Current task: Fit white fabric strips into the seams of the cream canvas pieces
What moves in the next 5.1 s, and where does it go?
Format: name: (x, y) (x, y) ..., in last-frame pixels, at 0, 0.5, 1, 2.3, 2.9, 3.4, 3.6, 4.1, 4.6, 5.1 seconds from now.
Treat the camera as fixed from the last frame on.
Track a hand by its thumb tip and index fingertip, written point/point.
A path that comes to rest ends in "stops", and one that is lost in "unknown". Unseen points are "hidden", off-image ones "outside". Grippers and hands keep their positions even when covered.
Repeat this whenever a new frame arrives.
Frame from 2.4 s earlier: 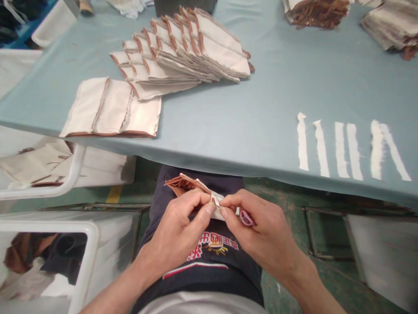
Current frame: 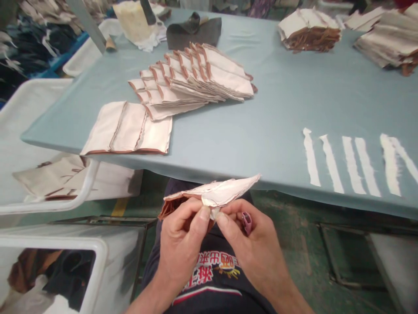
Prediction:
cream canvas piece with brown lining: (214, 194) (213, 204) (210, 208) (205, 226) (203, 224) (204, 220) (207, 218) (208, 230) (212, 234) (220, 234)
pink thread snips: (246, 222) (250, 235) (242, 237) (240, 214) (241, 214) (241, 223) (240, 217) (241, 202) (236, 206) (232, 206)
left hand: (208, 207)/(214, 223) (214, 227)/(224, 241) (206, 225)/(210, 246) (192, 201)/(195, 220) (195, 196)/(197, 214) (198, 191)/(197, 212) (199, 192)/(200, 210) (198, 185)/(199, 196) (206, 207)/(206, 221) (210, 211)/(208, 220)
right hand: (215, 212)/(220, 227) (220, 225)/(225, 238) (211, 229)/(221, 241) (215, 228)/(224, 236) (215, 225)/(223, 236) (222, 213)/(217, 219) (223, 209)/(219, 215) (213, 209)/(224, 218) (220, 203)/(222, 214) (221, 208)/(227, 214)

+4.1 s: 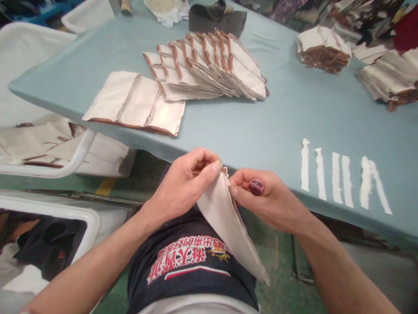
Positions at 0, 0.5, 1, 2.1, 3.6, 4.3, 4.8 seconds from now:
cream canvas piece with brown lining: (221, 208) (224, 212) (229, 214) (232, 223) (236, 215) (235, 198) (239, 214)
pink thread snips: (255, 187) (249, 191) (243, 191) (248, 206) (252, 203) (260, 215) (269, 200)
left hand: (218, 166)/(216, 177) (220, 188)/(218, 201) (222, 193)/(219, 200) (221, 202)/(221, 213) (235, 197)/(224, 210) (232, 198)/(231, 197) (239, 198)/(232, 206)
right hand: (227, 190)/(235, 200) (234, 186)/(235, 196) (232, 192)/(237, 197) (238, 198)/(235, 203) (236, 195)/(240, 205) (251, 204)/(248, 210) (258, 188)/(252, 197)

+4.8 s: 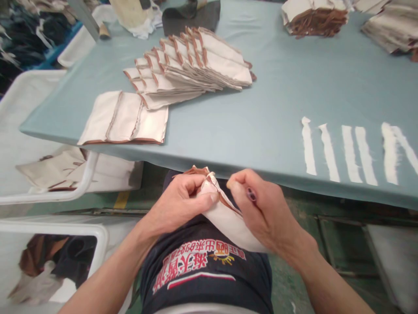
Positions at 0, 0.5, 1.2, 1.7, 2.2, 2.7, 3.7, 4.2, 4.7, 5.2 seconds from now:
cream canvas piece with brown lining: (221, 214) (214, 205) (208, 202) (207, 201) (208, 200) (208, 200) (206, 200) (204, 199) (207, 191) (211, 203)
pink thread snips: (251, 195) (248, 185) (239, 193) (239, 192) (239, 190) (238, 187) (234, 188) (228, 184) (235, 189) (236, 192)
left hand: (220, 198)/(215, 206) (211, 187)/(209, 197) (205, 183)/(207, 188) (206, 181)/(207, 187) (205, 180)/(209, 189) (207, 178)/(211, 187) (206, 176)/(208, 186) (202, 178)/(208, 188) (208, 184)/(205, 188) (207, 188)/(200, 196)
right hand: (237, 184)/(234, 195) (239, 187)/(240, 183) (235, 197)/(227, 188) (234, 191)/(224, 190) (236, 190)/(224, 189) (236, 189)/(226, 189) (233, 188)/(220, 189) (236, 192)/(220, 195) (231, 188)/(222, 186) (227, 190)/(226, 198)

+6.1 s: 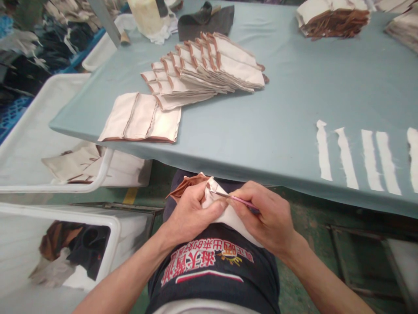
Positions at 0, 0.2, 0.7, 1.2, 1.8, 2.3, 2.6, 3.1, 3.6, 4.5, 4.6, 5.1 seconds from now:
cream canvas piece with brown lining: (221, 199) (218, 194) (213, 194) (212, 193) (217, 195) (228, 199) (223, 205) (222, 201) (228, 195) (222, 194) stops
pink thread snips: (239, 200) (243, 195) (237, 199) (231, 203) (239, 206) (249, 200) (244, 200) (243, 207) (250, 210) (249, 206) (249, 207) (245, 204)
left hand: (226, 201)/(220, 204) (231, 196)/(227, 198) (225, 198)/(219, 205) (220, 203)/(217, 211) (228, 203)/(225, 211) (225, 193)/(219, 202) (221, 197)/(217, 205) (226, 205)/(223, 214) (231, 205)/(227, 217) (230, 201)/(227, 209) (229, 201)/(226, 210) (230, 200)/(224, 212)
right hand: (235, 197)/(234, 208) (237, 194)/(236, 202) (237, 199)/(231, 204) (240, 208)/(228, 209) (240, 204)/(234, 210) (244, 198)/(241, 206) (241, 200)/(238, 208) (243, 208)/(239, 213) (244, 208)/(240, 215) (245, 208)/(242, 215) (244, 207)/(242, 214) (239, 204)/(238, 212)

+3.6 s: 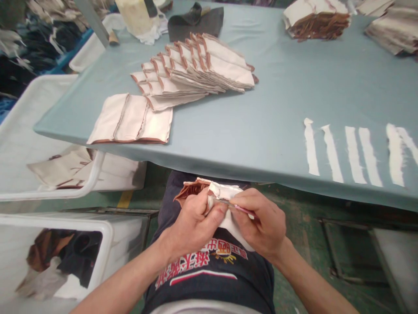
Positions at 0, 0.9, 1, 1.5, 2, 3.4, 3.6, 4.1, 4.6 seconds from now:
cream canvas piece with brown lining: (219, 194) (213, 193) (213, 194) (213, 194) (214, 196) (205, 203) (205, 201) (221, 200) (212, 189)
pink thread snips: (236, 207) (237, 204) (238, 205) (234, 202) (233, 203) (229, 201) (229, 199) (260, 131) (263, 134)
left hand: (222, 203)/(218, 216) (220, 199)/(218, 208) (220, 200)/(217, 209) (221, 199)/(215, 210) (224, 206)/(222, 215) (204, 203)/(194, 215) (203, 202)/(198, 213) (219, 187)/(214, 202) (211, 174)/(209, 196)
right hand: (234, 206)/(230, 212) (234, 206)/(232, 213) (234, 205)/(231, 212) (230, 203)/(228, 211) (228, 202)/(225, 209) (212, 199)/(215, 207) (211, 197)/(215, 203) (257, 134)/(257, 131) (217, 190)/(219, 186)

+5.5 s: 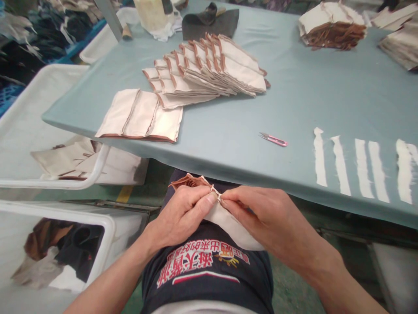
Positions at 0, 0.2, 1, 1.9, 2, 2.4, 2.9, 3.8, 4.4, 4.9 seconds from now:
cream canvas piece with brown lining: (217, 213) (216, 211) (214, 211) (214, 216) (215, 215) (211, 207) (215, 222) (211, 224) (215, 196) (220, 200)
left hand: (215, 194)/(200, 216) (215, 194)/(200, 215) (210, 196)/(199, 214) (212, 205)/(204, 217) (212, 203)/(204, 217) (212, 206)/(203, 218) (216, 210)/(203, 220) (213, 208)/(206, 222) (213, 199)/(204, 217) (222, 198)/(212, 212)
right hand: (225, 201)/(222, 211) (228, 202)/(226, 215) (225, 200)/(225, 208) (215, 200)/(221, 207) (217, 198)/(221, 207) (222, 199)/(222, 207) (218, 206)/(222, 213) (215, 210)/(221, 216) (220, 204)/(224, 211) (223, 206)/(230, 216)

